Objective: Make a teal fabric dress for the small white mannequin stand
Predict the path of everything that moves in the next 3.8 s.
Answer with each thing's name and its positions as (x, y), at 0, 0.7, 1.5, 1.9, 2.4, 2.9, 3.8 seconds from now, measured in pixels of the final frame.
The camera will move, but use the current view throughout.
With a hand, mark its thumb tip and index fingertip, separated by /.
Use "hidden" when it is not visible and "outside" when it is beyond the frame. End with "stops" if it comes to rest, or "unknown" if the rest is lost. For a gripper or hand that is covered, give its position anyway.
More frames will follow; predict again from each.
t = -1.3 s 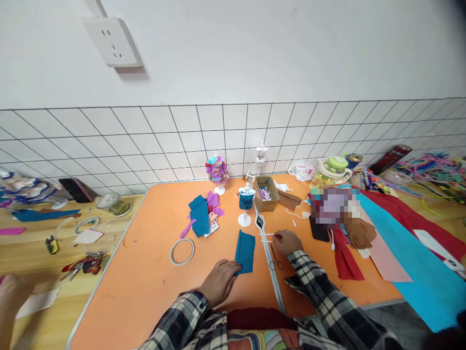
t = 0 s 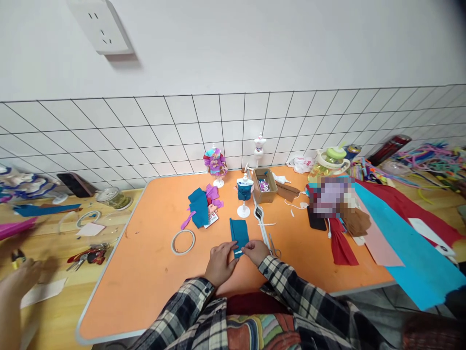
left hand: (237, 259)/(237, 243) (234, 252)/(238, 244) (234, 254)/(241, 252) (231, 253)/(240, 246) (230, 251)/(236, 242) (221, 245)/(223, 245) unknown
right hand: (243, 248)/(244, 253) (242, 248)/(244, 252) (248, 250)/(251, 246) (280, 224)/(279, 222) (274, 222)/(277, 226) (252, 240)/(250, 240) (240, 253)/(241, 255)

